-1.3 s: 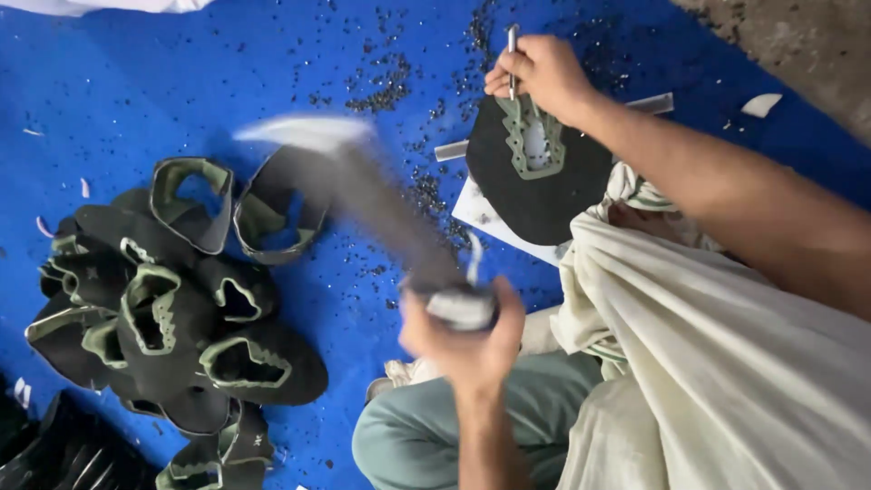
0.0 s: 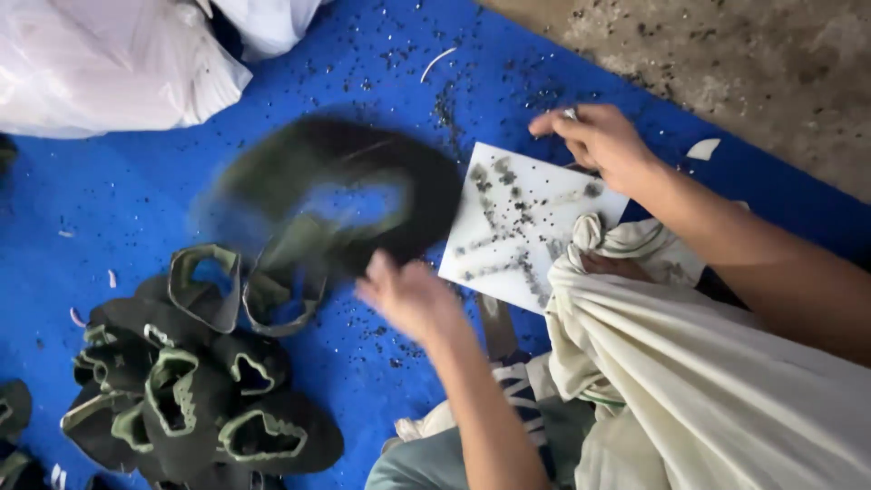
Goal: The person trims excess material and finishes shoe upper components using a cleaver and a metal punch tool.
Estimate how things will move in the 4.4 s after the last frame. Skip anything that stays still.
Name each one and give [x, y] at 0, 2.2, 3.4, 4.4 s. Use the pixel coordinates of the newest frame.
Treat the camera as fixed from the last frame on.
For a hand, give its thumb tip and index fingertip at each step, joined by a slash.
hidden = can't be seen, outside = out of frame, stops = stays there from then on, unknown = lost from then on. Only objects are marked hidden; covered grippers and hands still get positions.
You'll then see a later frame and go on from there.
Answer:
metal hole punch: [570, 116] hidden [625, 167] [617, 159]
white square cutting board: [528, 225] [528, 225] [547, 223] [542, 229]
flat metal bar: [439, 211] [439, 211] [453, 232] [450, 228]
left hand: [401, 236]/[373, 229] [563, 403]/[535, 353] [502, 244]/[451, 222] [491, 256]/[467, 254]
right hand: [557, 124]/[543, 127] [575, 334]/[584, 319] [606, 183]/[616, 164] [593, 186]/[610, 173]

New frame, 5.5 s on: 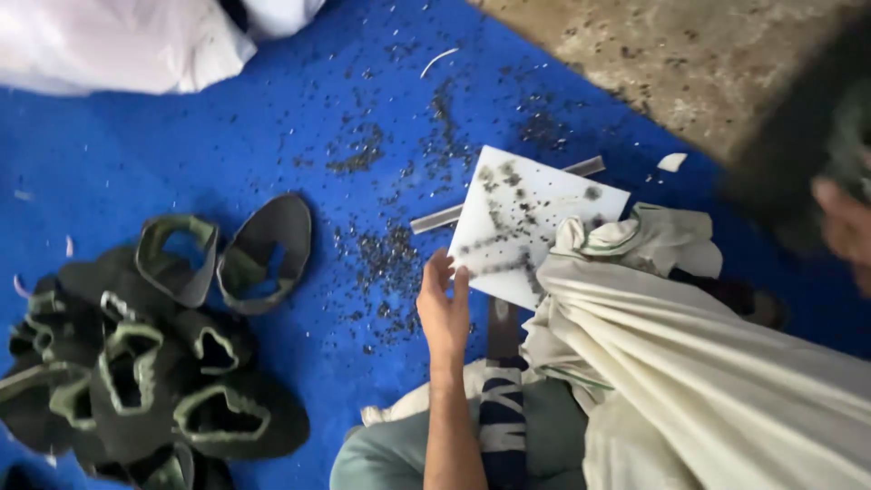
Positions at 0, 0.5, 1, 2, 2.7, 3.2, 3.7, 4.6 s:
cleaver with cloth-wrapped handle: [502, 374] [502, 374] [502, 374] [502, 374] [422, 319] [463, 304] [481, 321] [352, 326]
metal hole punch: hidden [546, 182] [536, 184] [518, 186] [511, 221] [521, 180] [512, 220] [510, 151]
black shoe upper with green trim: [851, 143] [511, 242] [468, 100] [503, 209] stops
left hand: [463, 270]/[439, 251] [475, 268]/[464, 254] [432, 139]/[425, 112] [529, 379]/[491, 333] [498, 388]/[425, 337] [507, 346]/[482, 342] [522, 329]/[485, 317] [507, 320]/[467, 318]
right hand: [795, 165]/[834, 136] [533, 205]/[523, 207] [514, 109]/[510, 75] [515, 196]/[508, 195] [512, 223]/[496, 219] [514, 184]/[511, 192] [512, 216]/[501, 210] [505, 151]/[500, 161]

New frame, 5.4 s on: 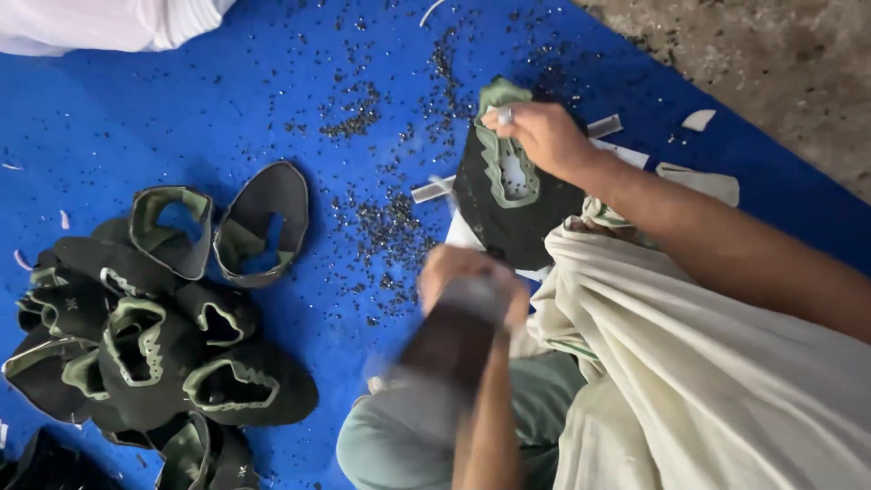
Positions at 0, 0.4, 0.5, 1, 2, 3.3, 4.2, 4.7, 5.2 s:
cleaver with cloth-wrapped handle: [442, 354] [448, 269] [421, 293] [480, 238] [414, 403] [466, 238] [522, 330] stops
metal hole punch: [505, 118] [509, 107] [488, 162] [488, 156] [486, 144] [492, 111] [604, 67] outside hidden
black shoe upper with green trim: [517, 174] [517, 174] [517, 174] [517, 174] [517, 174] [517, 174] [506, 110] hidden hidden
left hand: [511, 257]/[469, 244] [508, 310]/[474, 312] [499, 334]/[464, 335] [514, 287]/[485, 285] [487, 291]/[457, 301] [504, 282]/[479, 277] [437, 166]/[420, 154] [469, 267]/[452, 244] [458, 274]/[443, 251]
right hand: [504, 124]/[494, 118] [507, 106]/[502, 112] [485, 157]/[478, 159] [495, 182]/[488, 181] [480, 154]/[472, 150] [487, 105]/[479, 107] [592, 80]/[576, 76] outside unknown

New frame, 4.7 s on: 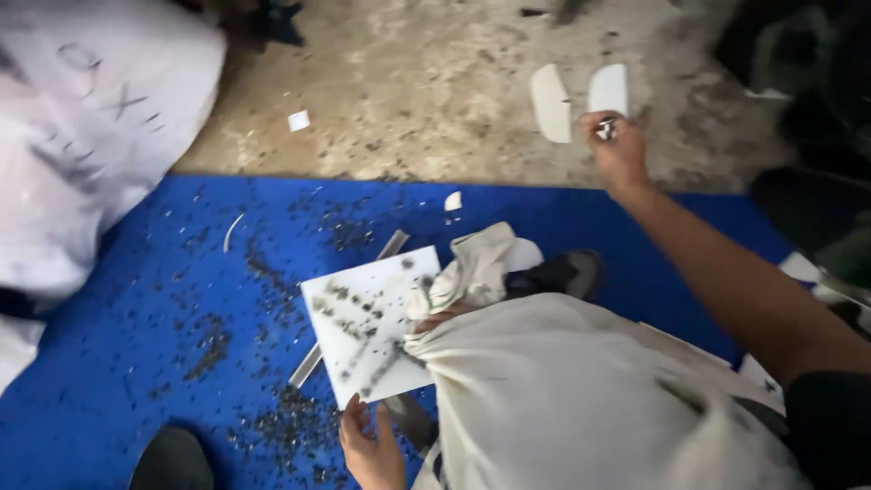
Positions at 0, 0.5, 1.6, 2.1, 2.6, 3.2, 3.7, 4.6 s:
metal hole punch: [606, 129] hidden hidden [718, 159] [582, 198] [309, 277] [267, 220] [348, 279]
black shoe upper with green trim: hidden hidden [807, 96] [706, 130] [620, 105] [297, 374] [237, 261] [348, 316]
left hand: [381, 411]/[357, 401] [387, 418]/[364, 407] [392, 428]/[378, 401] [406, 413]/[388, 391] [415, 401]/[379, 380] [270, 407]/[263, 401] [229, 323]/[210, 292] [448, 413]/[395, 404]

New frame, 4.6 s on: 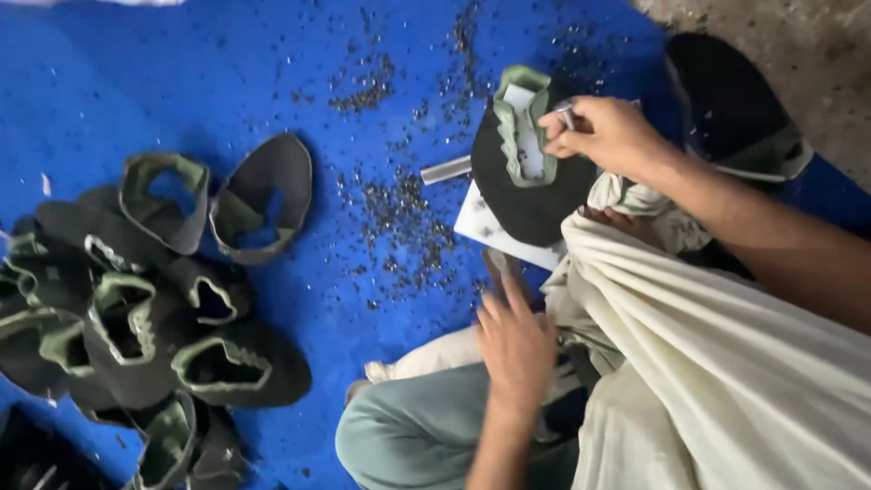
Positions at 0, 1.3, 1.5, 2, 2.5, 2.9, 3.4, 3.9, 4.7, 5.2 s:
cleaver with cloth-wrapped handle: [506, 276] [451, 256] [437, 427] [352, 402] [302, 368] [483, 200] [511, 213] [423, 465] [480, 224] [486, 208]
metal hole punch: [566, 118] [545, 121] [537, 131] [541, 106] [538, 85] [545, 55] [560, 64] [503, 145] [497, 134] [496, 111]
left hand: [560, 309]/[519, 267] [524, 309]/[484, 304] [525, 316]/[470, 312] [520, 294]/[458, 268] [517, 271]/[469, 264] [536, 257]/[505, 254] [537, 262]/[510, 256] [508, 368]/[460, 373] [511, 274]/[486, 269] [513, 259]/[487, 260]
right hand: [561, 132]/[552, 127] [539, 112]/[533, 116] [531, 144]/[525, 147] [531, 112]/[524, 118] [527, 86]/[521, 91] [544, 54]/[534, 69] [542, 67]/[533, 70] [494, 145]/[488, 151] [497, 152]/[490, 146] [496, 132]/[488, 130]

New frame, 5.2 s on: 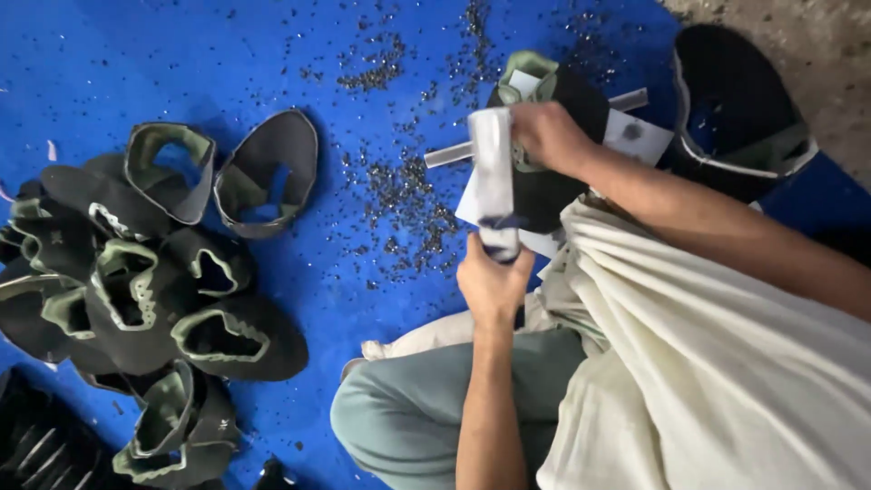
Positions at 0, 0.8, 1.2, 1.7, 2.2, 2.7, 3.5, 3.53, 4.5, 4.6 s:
cleaver with cloth-wrapped handle: [495, 193] [376, 209] [495, 199] [526, 302] stops
metal hole punch: [509, 100] [509, 62] [524, 73] [676, 62] [798, 123] [565, 209] hidden hidden hidden [650, 111]
white square cutting board: [630, 140] [630, 140] [630, 140] [630, 140] [630, 140] [630, 140] [630, 140] [630, 140] [615, 156] [618, 157]
black shoe upper with green trim: [547, 143] [547, 143] [547, 143] [547, 143] [494, 70] [169, 389] stops
black shoe upper with green trim: [740, 109] [740, 109] [740, 109] [740, 109] [749, 100] [488, 202] [539, 142] stops
left hand: [520, 245]/[494, 245] [494, 260]/[449, 259] [524, 255]/[490, 246] [524, 279]/[480, 257] [454, 111]/[439, 99] [471, 206]/[475, 197] [513, 218]/[536, 183] [517, 223]/[539, 188] [499, 170]/[462, 165] [501, 170]/[471, 167]
right hand: [508, 120]/[500, 118] [502, 56]/[498, 68] [523, 67]/[512, 68] [653, 83]/[643, 75] [771, 151]/[786, 130] [566, 234]/[552, 216] [607, 180]/[567, 157] [607, 186]/[568, 160] [659, 117]/[651, 102] [661, 112]/[650, 99]

